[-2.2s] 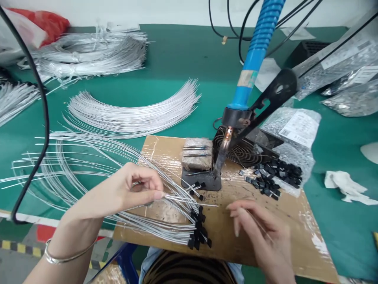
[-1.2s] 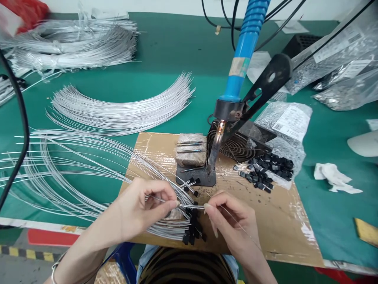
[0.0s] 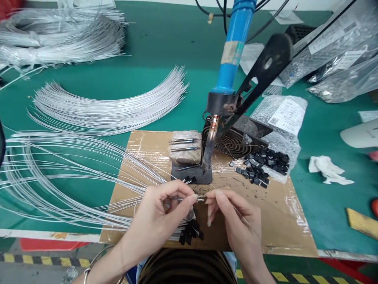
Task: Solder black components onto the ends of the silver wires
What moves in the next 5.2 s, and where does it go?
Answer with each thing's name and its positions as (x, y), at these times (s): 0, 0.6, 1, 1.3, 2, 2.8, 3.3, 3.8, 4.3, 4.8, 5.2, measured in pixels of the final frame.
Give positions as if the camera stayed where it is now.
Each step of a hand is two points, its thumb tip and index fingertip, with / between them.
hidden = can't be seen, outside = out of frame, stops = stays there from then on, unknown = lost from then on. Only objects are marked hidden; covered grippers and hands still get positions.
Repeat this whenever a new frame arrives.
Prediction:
left hand: (196, 196)/(195, 206) (196, 197)/(197, 208) (196, 196)/(196, 206) (196, 197)/(195, 210) (196, 201)/(196, 215) (195, 199)/(197, 210) (195, 193)/(196, 202) (195, 197)/(200, 205) stops
right hand: (217, 193)/(207, 198) (206, 200)/(202, 204) (206, 200)/(199, 199) (204, 200)/(200, 202) (207, 201)/(204, 208) (208, 198)/(204, 205) (214, 195)/(204, 194) (206, 200)/(201, 200) (207, 199)/(204, 206) stops

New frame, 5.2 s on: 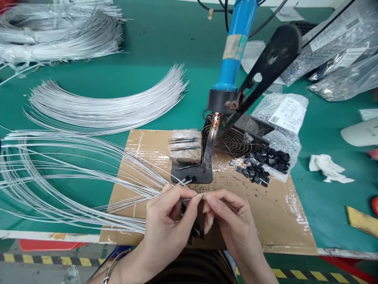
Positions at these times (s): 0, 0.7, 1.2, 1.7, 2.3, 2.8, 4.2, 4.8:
pair of silver wires: (109, 177) (110, 177) (110, 178) (112, 177) (114, 175) (118, 175) (117, 173) (117, 166)
thin solder wire: (236, 212) (243, 208) (243, 213) (282, 212) (275, 214) (250, 218) (238, 213) (235, 209)
small black component: hidden hidden (239, 169) (239, 168) (238, 183) (211, 197) (208, 184) (206, 173)
left hand: (195, 197)/(199, 206) (196, 197)/(197, 206) (199, 200)/(200, 212) (196, 197)/(198, 199) (195, 195)/(196, 202) (201, 199)/(202, 206) (199, 185)/(200, 191) (197, 176)/(198, 181)
right hand: (208, 196)/(204, 203) (228, 192)/(211, 190) (225, 197)/(208, 195) (244, 170)/(241, 168) (238, 181)/(242, 179) (213, 195)/(209, 194) (231, 194)/(231, 214) (217, 189)/(221, 199)

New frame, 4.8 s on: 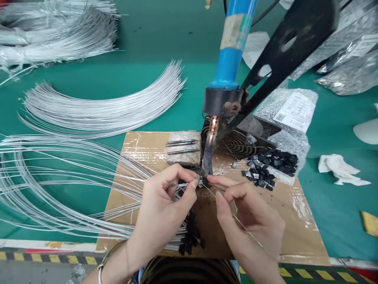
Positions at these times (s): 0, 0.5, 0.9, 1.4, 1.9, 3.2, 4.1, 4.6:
pair of silver wires: (108, 175) (106, 174) (105, 175) (105, 176) (104, 176) (102, 171) stops
thin solder wire: (237, 221) (239, 220) (239, 219) (238, 220) (239, 223) (236, 228) (236, 231) (235, 233)
right hand: (218, 197)/(222, 209) (217, 195)/(223, 207) (216, 196)/(222, 207) (217, 196)/(223, 208) (216, 197)/(220, 208) (214, 197)/(216, 207) (213, 199)/(215, 206) (212, 196)/(214, 204)

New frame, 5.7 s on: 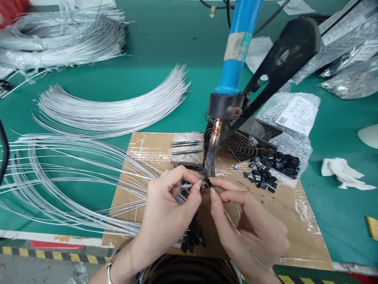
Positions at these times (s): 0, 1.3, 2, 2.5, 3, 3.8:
pair of silver wires: hidden hidden hidden hidden (52, 134) (105, 186)
thin solder wire: (237, 231) (259, 208) hidden hidden hidden (248, 229)
small black component: (208, 182) (198, 185) hidden hidden hidden hidden
left hand: (197, 184)/(201, 191) (190, 185)/(190, 191) (169, 181)/(175, 181) (157, 118)/(154, 113) (131, 114)/(130, 120) (169, 204)/(163, 212)
right hand: (216, 195)/(216, 201) (276, 191)/(252, 188) (301, 209)/(269, 197) (297, 197)/(267, 194) unknown

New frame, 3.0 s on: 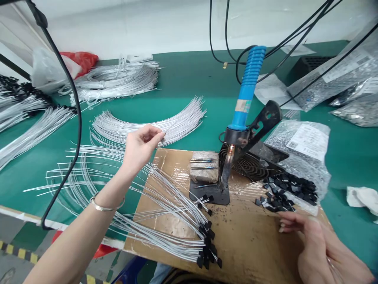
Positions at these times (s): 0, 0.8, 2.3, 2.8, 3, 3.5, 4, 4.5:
pair of silver wires: (115, 147) (144, 188) (144, 184) (148, 185) stops
thin solder wire: hidden (264, 245) (267, 228) (257, 233) stops
left hand: (164, 135)/(162, 139) (189, 211)/(184, 219) (216, 209)/(212, 217) (217, 210)/(214, 219) (217, 210)/(213, 218) (217, 213)/(214, 223) stops

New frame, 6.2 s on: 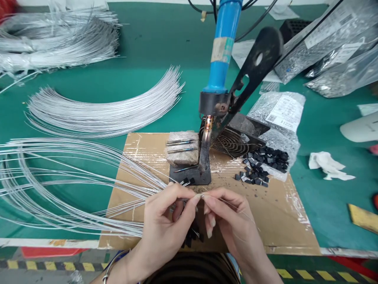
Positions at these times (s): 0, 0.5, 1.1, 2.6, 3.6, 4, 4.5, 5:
pair of silver wires: (108, 181) (108, 181) (110, 181) (111, 180) (112, 180) (112, 177) (113, 172) (113, 171)
thin solder wire: (236, 208) (237, 208) (236, 213) (258, 219) (247, 213) (239, 215) (236, 212) (237, 209)
small black component: hidden hidden (238, 177) (216, 195) (208, 193) (205, 184) (204, 176) (204, 175)
left hand: (194, 198)/(198, 207) (195, 199)/(199, 205) (195, 197)/(198, 201) (198, 194)/(199, 202) (200, 193)/(201, 202) (196, 184)/(197, 191) (197, 177)/(197, 182) (196, 175)/(197, 180)
right hand: (207, 197)/(204, 204) (209, 196)/(205, 204) (208, 195)/(202, 202) (219, 193)/(216, 190) (237, 197)/(216, 182) (227, 198)/(227, 212) (217, 191)/(222, 203) (216, 188)/(223, 201)

